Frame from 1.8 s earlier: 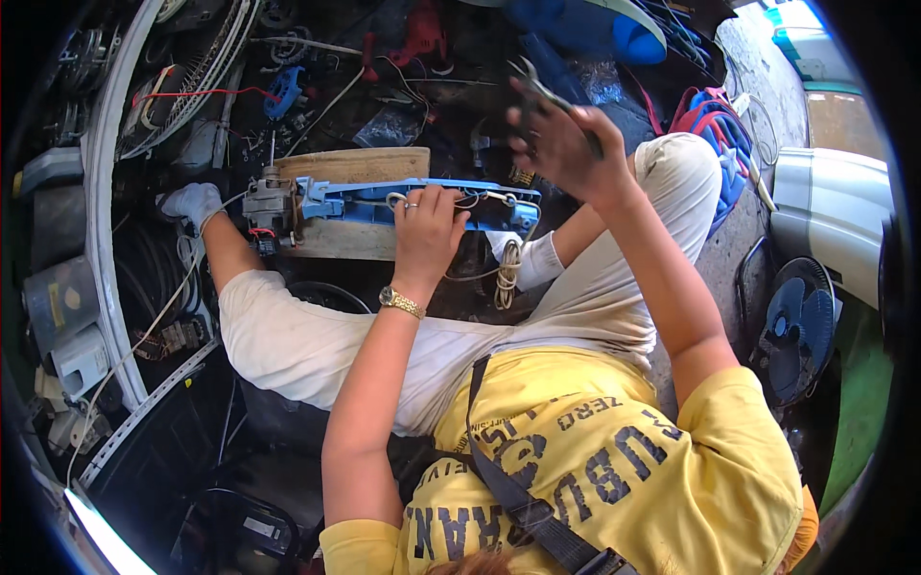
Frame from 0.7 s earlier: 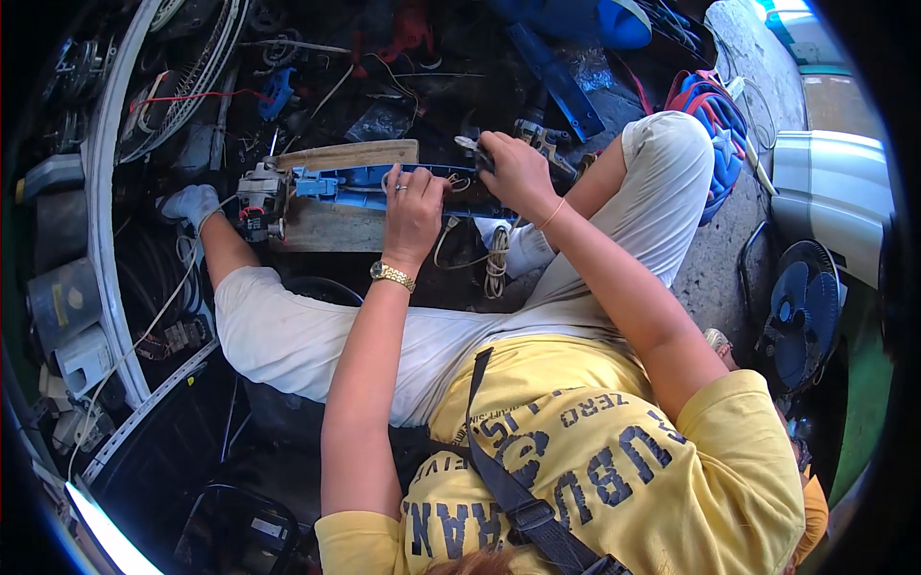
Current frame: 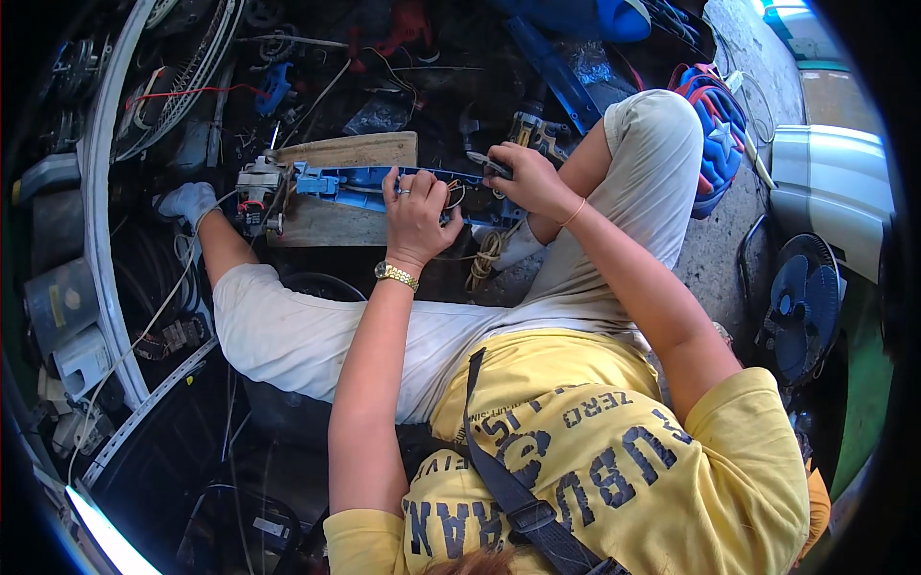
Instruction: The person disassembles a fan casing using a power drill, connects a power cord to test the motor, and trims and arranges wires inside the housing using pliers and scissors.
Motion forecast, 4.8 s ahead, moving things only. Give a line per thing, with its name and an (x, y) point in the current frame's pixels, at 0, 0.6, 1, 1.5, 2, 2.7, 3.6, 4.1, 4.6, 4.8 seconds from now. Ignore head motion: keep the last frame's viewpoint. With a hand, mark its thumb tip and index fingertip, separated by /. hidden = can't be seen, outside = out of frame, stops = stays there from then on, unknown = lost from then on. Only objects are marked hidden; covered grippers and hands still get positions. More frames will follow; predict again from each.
black-handled cutting pliers: (489, 164) (491, 162) (484, 174) (481, 172) (494, 181) (505, 176) (507, 176) (496, 167) (511, 189) (509, 191)
left hand: (454, 204)/(443, 199) (454, 197)/(463, 181) (453, 199)/(471, 182) (452, 195)/(469, 185) (446, 204)/(469, 190) (464, 217)/(479, 191) (477, 229)/(484, 194) (478, 231)/(480, 195) (472, 230)/(482, 191) (470, 229)/(486, 195)
right hand: (491, 180)/(493, 165) (493, 180)/(495, 160) (487, 185)/(493, 170) (487, 183)/(492, 168) (494, 191)/(503, 176) (494, 189)/(508, 178) (498, 188)/(505, 177) (494, 184)/(504, 173) (500, 199)/(501, 185) (499, 202)/(500, 187)

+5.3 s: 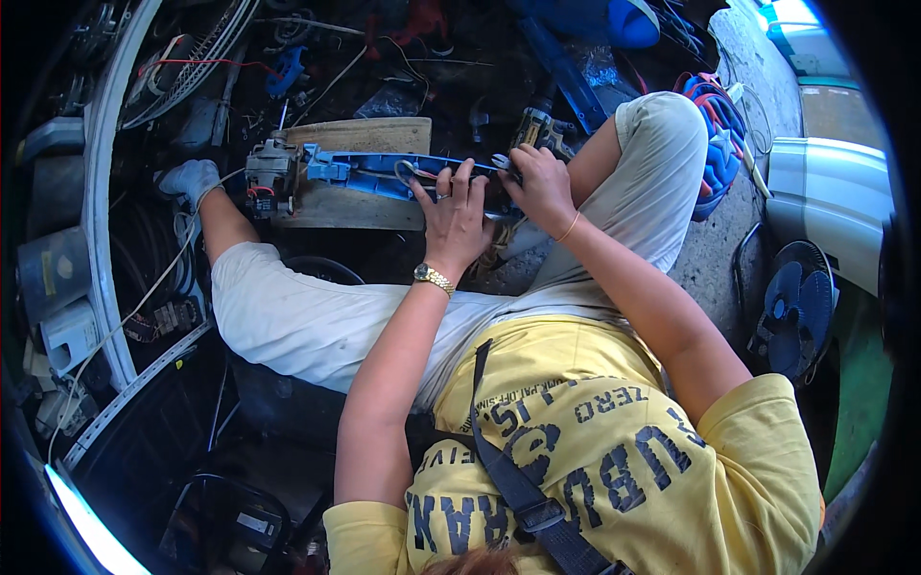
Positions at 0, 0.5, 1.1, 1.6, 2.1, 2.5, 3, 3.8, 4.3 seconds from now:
black-handled cutting pliers: (507, 165) (500, 173) (498, 172) (512, 148) (490, 162) (505, 157) (501, 147) (501, 203) (487, 206)
left hand: (482, 219)/(488, 179) (475, 211)/(478, 175) (475, 203)/(479, 176) (474, 211)/(484, 167) (468, 210)/(481, 172) (472, 216)/(480, 174) (462, 210)/(469, 178) (442, 165)/(449, 163) (457, 171)/(452, 165)
right hand: (504, 175)/(515, 166) (503, 176)/(506, 165) (505, 179)/(506, 168) (500, 171)/(505, 163) (497, 173)/(498, 156) (499, 178)/(499, 164) (498, 165)/(505, 147) (507, 198)/(489, 195) (490, 188)/(472, 194)

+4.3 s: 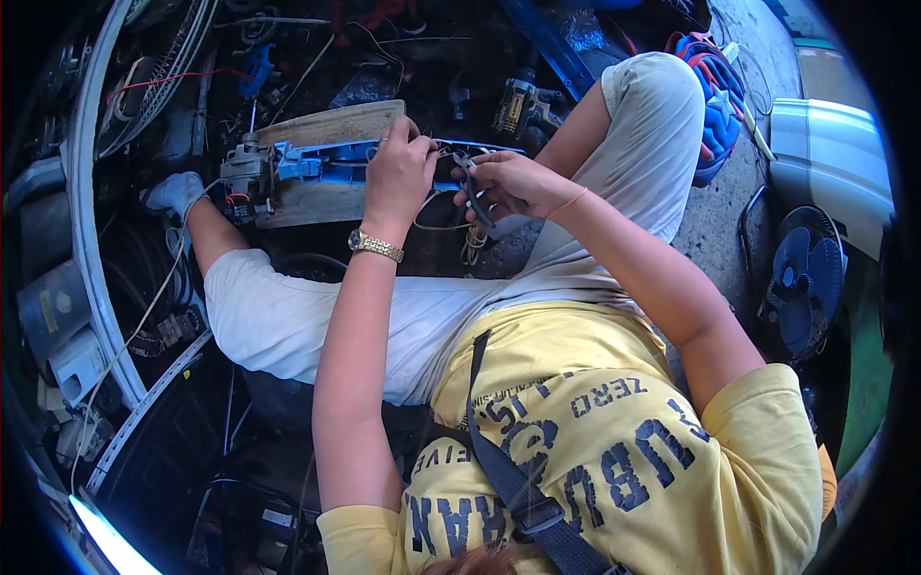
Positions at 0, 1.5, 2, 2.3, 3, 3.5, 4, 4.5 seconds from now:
black-handled cutting pliers: (471, 187) (462, 185) (473, 199) (484, 167) (477, 144) (472, 150) (471, 155) (461, 164)
left hand: (436, 154)/(429, 149) (437, 160)/(427, 157) (431, 166)/(429, 154) (428, 162)/(424, 156) (438, 165)/(432, 164) (443, 159)/(429, 162) (438, 164)/(429, 168) (437, 164)/(431, 160)
right hand: (472, 168)/(455, 176) (458, 163)/(445, 176) (465, 191)/(458, 200) (480, 177)/(470, 170) (475, 166)/(461, 151) (475, 170)/(463, 160) (474, 175)/(462, 163) (471, 181)/(453, 162)

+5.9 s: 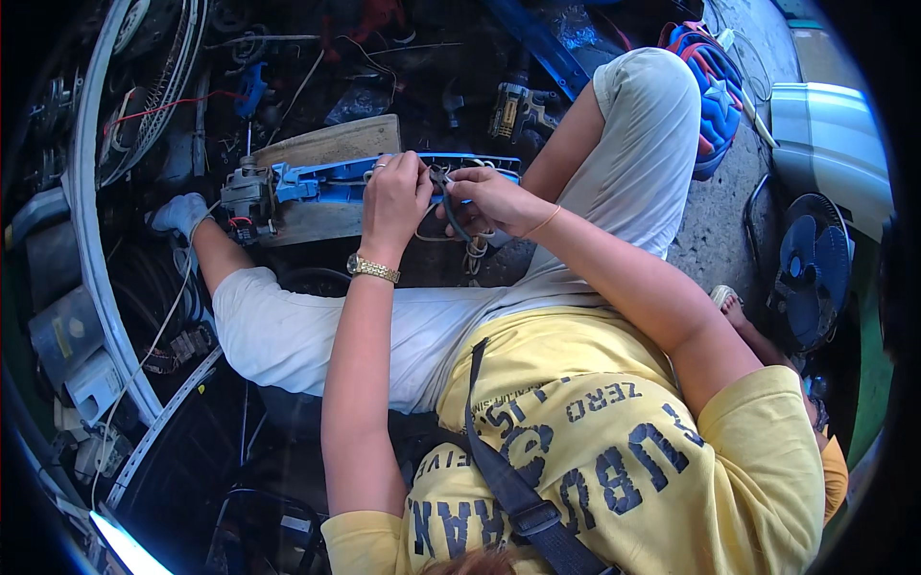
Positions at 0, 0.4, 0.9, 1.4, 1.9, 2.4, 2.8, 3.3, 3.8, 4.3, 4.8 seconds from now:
blue-handled scissors: hidden hidden hidden hidden hidden hidden hidden (528, 97) (537, 147) (506, 166) (470, 179)
left hand: (426, 172)/(417, 173) (425, 172)/(418, 172) (425, 174)/(418, 173) (425, 177)/(418, 175) (432, 194)/(429, 181) (428, 191)/(423, 189) (443, 186)/(438, 186) (436, 182)/(433, 176) (438, 178)/(433, 173) (406, 177)/(408, 176) (418, 175)/(423, 171)
right hand: (448, 183)/(439, 186) (448, 179)/(438, 188) (446, 177)/(436, 194) (445, 187)/(449, 202) (460, 71)/(462, 55) (411, 86)/(408, 70) (420, 96)/(415, 79) (550, 135)/(531, 103) (551, 198)/(536, 150) (530, 205)/(529, 158) (498, 211)/(497, 169)

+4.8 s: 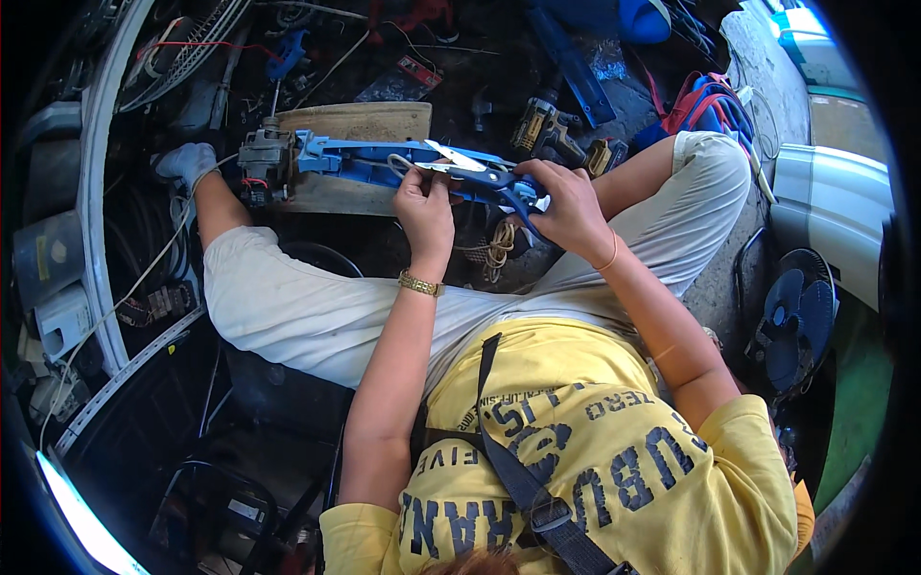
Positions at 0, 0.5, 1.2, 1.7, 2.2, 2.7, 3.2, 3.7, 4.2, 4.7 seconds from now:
blue-handled scissors: (492, 178) (493, 177) (492, 172) (492, 170) (492, 171) (511, 161) (544, 145) (529, 156) (482, 135) (428, 140)
left hand: (442, 166)/(448, 163) (447, 172)/(448, 168) (446, 171)/(447, 167) (439, 166)/(443, 163) (449, 168)/(452, 166) (454, 167)/(457, 164) (465, 192)/(457, 191) (457, 181)/(449, 186) (463, 183)/(460, 181) (460, 183)/(456, 181)
right hand: (513, 214)/(520, 174) (528, 205)/(521, 173) (536, 194)/(523, 164) (537, 190)/(524, 161) (524, 200)/(524, 168) (524, 191)/(518, 183) (532, 179)/(540, 154) (530, 194)/(541, 161) (494, 179)/(492, 139) (470, 170)/(459, 134)

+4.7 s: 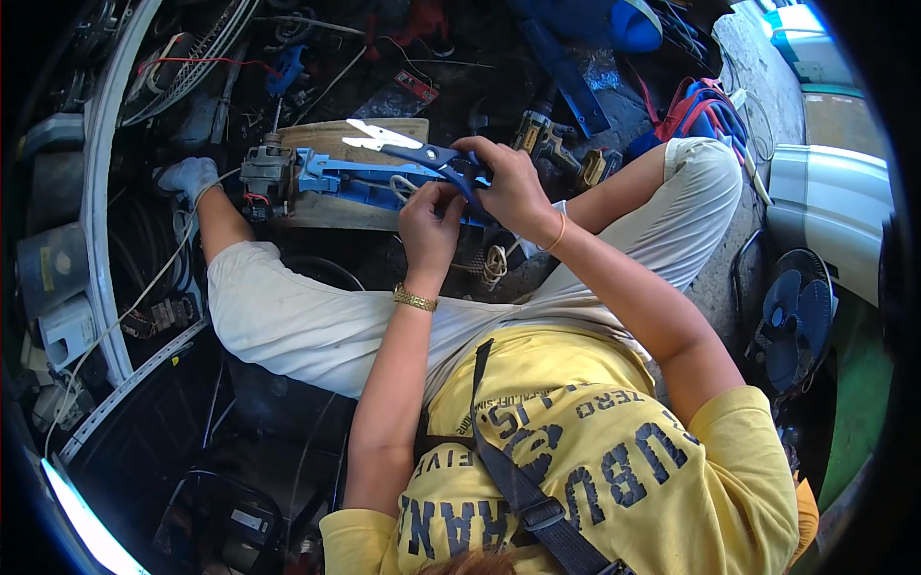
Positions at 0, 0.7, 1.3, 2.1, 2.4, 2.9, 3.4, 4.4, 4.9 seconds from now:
blue-handled scissors: (426, 155) (501, 196) (501, 193) (496, 195) (505, 188) (514, 170) (529, 190) stops
blue fan housing with motor and cord: (373, 183) (375, 184) (374, 184) (372, 184) (373, 185) (376, 186) (372, 137) (381, 138) (385, 134)
left hand: (458, 197)/(454, 195) (454, 191)/(455, 188) (454, 189)/(454, 186) (454, 186)/(457, 187) (451, 186)/(458, 187) (441, 187)/(442, 180) (436, 118)/(438, 106) (453, 173)/(470, 144) (456, 189)/(476, 157)
right hand: (467, 184)/(457, 149) (530, 226)/(528, 188) (540, 208)/(529, 183) (523, 222)/(521, 192) (516, 227)/(513, 214) (531, 180)/(526, 154) (496, 107)/(487, 90) (490, 105)/(483, 94) (516, 68)/(521, 50)

